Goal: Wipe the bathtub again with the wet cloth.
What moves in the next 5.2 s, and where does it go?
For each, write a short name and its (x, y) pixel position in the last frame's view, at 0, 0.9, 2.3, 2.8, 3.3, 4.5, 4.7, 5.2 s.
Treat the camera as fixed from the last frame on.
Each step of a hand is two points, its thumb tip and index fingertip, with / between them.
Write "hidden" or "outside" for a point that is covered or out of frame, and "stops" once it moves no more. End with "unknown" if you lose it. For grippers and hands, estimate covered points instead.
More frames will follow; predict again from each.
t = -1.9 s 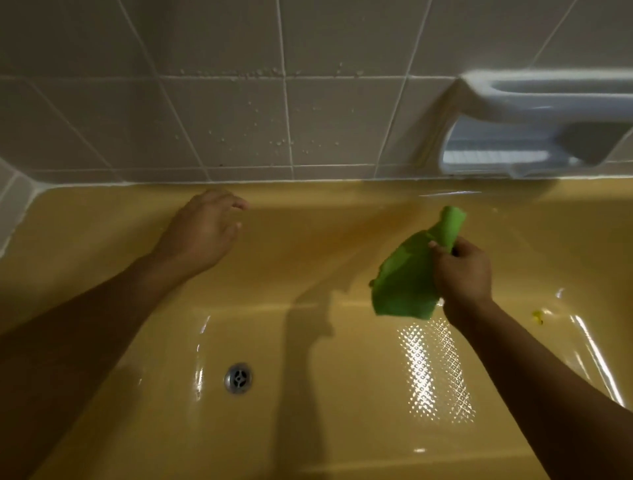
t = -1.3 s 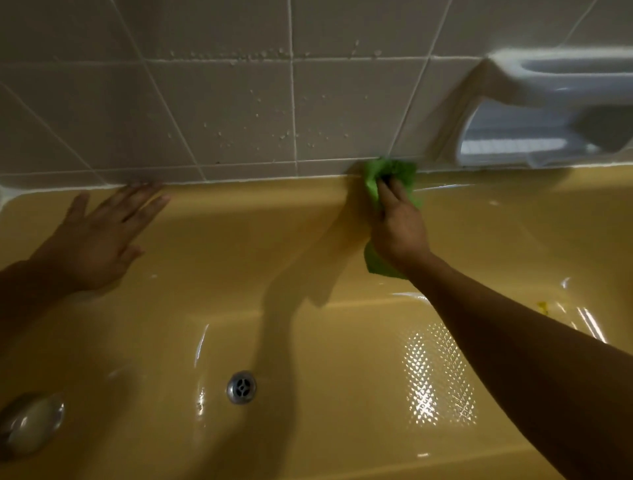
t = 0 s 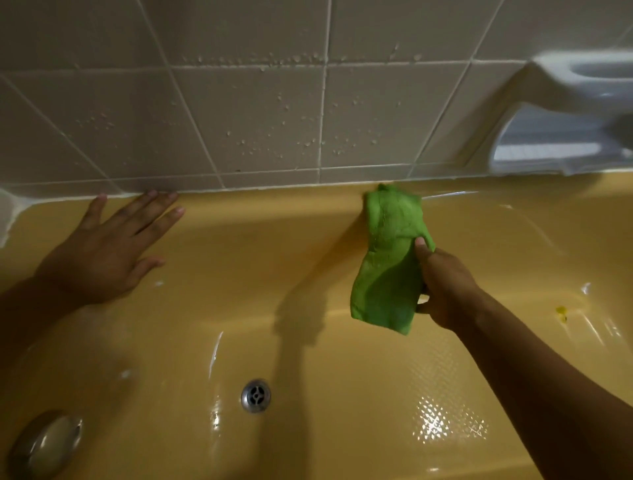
green cloth: (392, 259) (457, 226) (385, 204) (319, 213) (246, 220) (185, 246) (121, 249) (58, 244)
left hand: (163, 256)/(174, 205) (161, 257)/(174, 203) (163, 255)/(174, 204) (151, 260)/(157, 206) (120, 279)/(117, 220) (14, 430)/outside (7, 429)/outside (10, 428)/(1, 371)
right hand: (415, 242)/(404, 252) (459, 216)/(458, 225) (411, 190)/(415, 163) (342, 202)/(334, 175) (256, 211)/(246, 184) (181, 219)/(168, 209) (109, 210)/(100, 204) (33, 251)/(38, 205)

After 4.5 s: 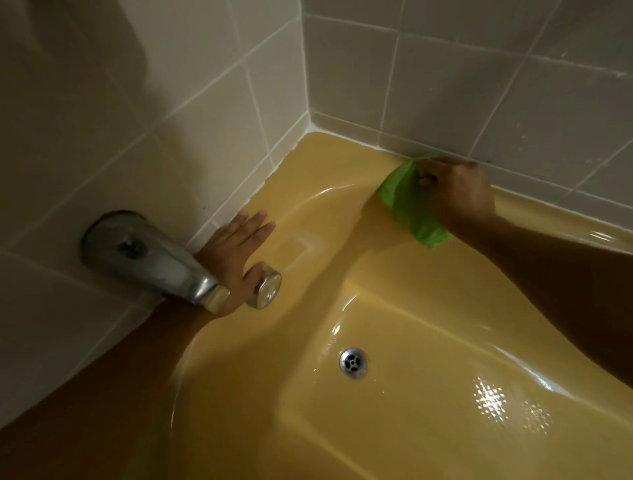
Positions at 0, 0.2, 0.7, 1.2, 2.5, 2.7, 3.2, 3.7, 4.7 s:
green cloth: (411, 203) (363, 184) (328, 162) (298, 161) (290, 169) (285, 172) (281, 183) (248, 227) (244, 301)
left hand: (266, 263)/(271, 223) (262, 260)/(267, 222) (263, 260)/(269, 224) (265, 258)/(277, 224) (239, 281)/(235, 262) (234, 287)/(238, 248) (198, 316)/(203, 296) (211, 263)/(202, 263) (200, 261)/(201, 258)
right hand: (426, 180)/(415, 169) (378, 152)/(370, 146) (318, 159)/(330, 131) (297, 162)/(297, 144) (284, 168)/(283, 155) (275, 177)/(276, 160) (271, 189)/(270, 172) (241, 243)/(232, 228) (201, 312)/(199, 301)

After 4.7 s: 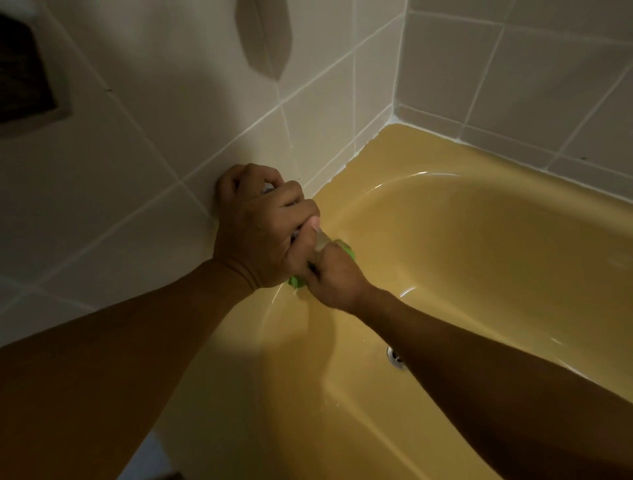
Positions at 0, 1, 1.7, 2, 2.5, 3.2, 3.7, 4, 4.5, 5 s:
green cloth: (326, 259) (344, 270) (246, 277) (247, 284) (229, 294) (183, 344) outside (139, 462) (129, 464) outside
left hand: (309, 210)/(304, 212) (248, 279)/(244, 226) (198, 396)/(208, 349) (197, 395)/(206, 354) (187, 406)/(180, 363) (184, 448)/(111, 379) outside/(75, 438) (63, 447)/(64, 443) (69, 443)/(73, 415) outside/(123, 468)
right hand: (292, 262)/(288, 255) (348, 259)/(339, 238) (256, 279)/(245, 262) (258, 269)/(256, 253) (234, 298)/(232, 277) (189, 352)/(184, 329) outside (146, 431)/(124, 417) (121, 458)/(120, 430) (200, 453)/(175, 458)

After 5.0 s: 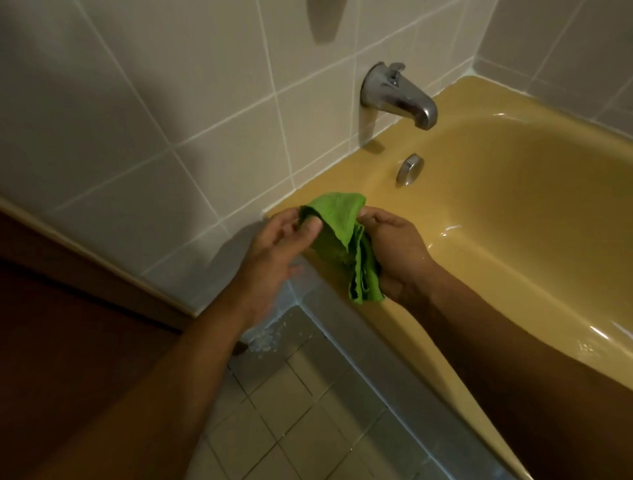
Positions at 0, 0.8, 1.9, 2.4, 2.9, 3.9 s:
green cloth: (343, 238) (343, 278) (333, 233) (336, 240) (377, 258) (370, 283)
left hand: (318, 222)/(314, 212) (293, 243)/(303, 246) (287, 224)/(292, 221) (324, 225)/(341, 177) (382, 226)/(359, 210) (316, 247)/(319, 248)
right hand: (358, 216)/(341, 218) (386, 286)/(394, 274) (352, 196)/(368, 177) (356, 221)/(359, 220) (435, 270)/(441, 267) (439, 275)/(444, 272)

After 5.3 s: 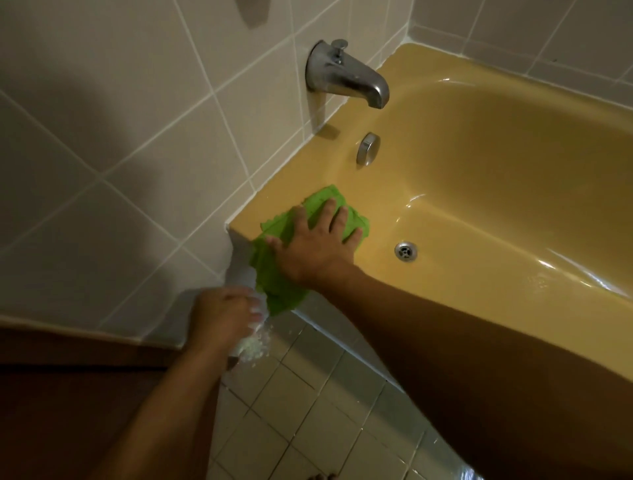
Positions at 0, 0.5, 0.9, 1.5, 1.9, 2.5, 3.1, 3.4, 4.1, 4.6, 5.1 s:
green cloth: (302, 244) (303, 248) (323, 269) (383, 322) (333, 273) (442, 362) (491, 373) (594, 441) outside outside outside
left hand: (252, 295)/(260, 291) (257, 235)/(265, 213) (279, 237)/(285, 204) (302, 240)/(303, 201) (301, 237)/(308, 201) (357, 283)/(361, 245) (401, 304)/(399, 276) (526, 362)/(497, 344) outside outside outside
right hand: (267, 237)/(299, 203) (281, 251)/(306, 206) (302, 276)/(317, 229) (384, 303)/(385, 271) (314, 286)/(324, 239) (459, 355)/(445, 311) (482, 405)/(478, 351) (596, 479)/(587, 415) outside outside outside

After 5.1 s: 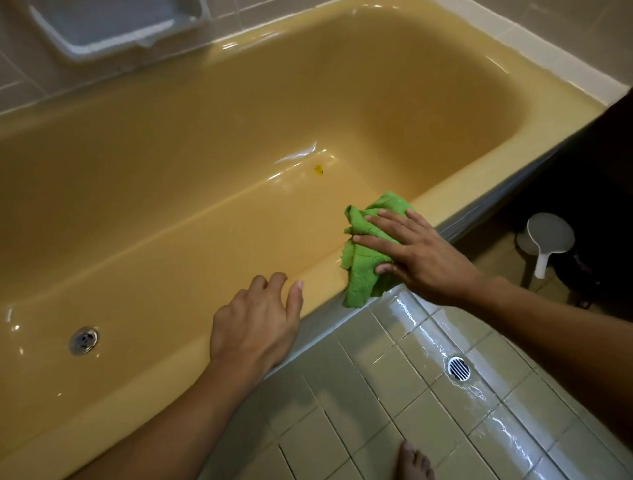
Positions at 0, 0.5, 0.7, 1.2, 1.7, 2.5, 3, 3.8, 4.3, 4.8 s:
green cloth: (372, 249) (440, 196) (422, 207) (477, 179) (528, 140) (560, 114) (577, 103) outside outside hidden
left hand: (297, 282)/(287, 280) (392, 232)/(375, 224) (394, 227)/(385, 207) (442, 213)/(419, 185) (517, 178)/(491, 141) (547, 158)/(520, 122) (560, 148)/(548, 102) (570, 148)/(563, 118) outside unknown
right hand: (374, 263)/(358, 236) (449, 192)/(435, 172) (428, 218)/(410, 195) (485, 175)/(470, 161) (535, 135)/(526, 123) (567, 109)/(561, 97) (585, 95)/(586, 84) outside outside unknown

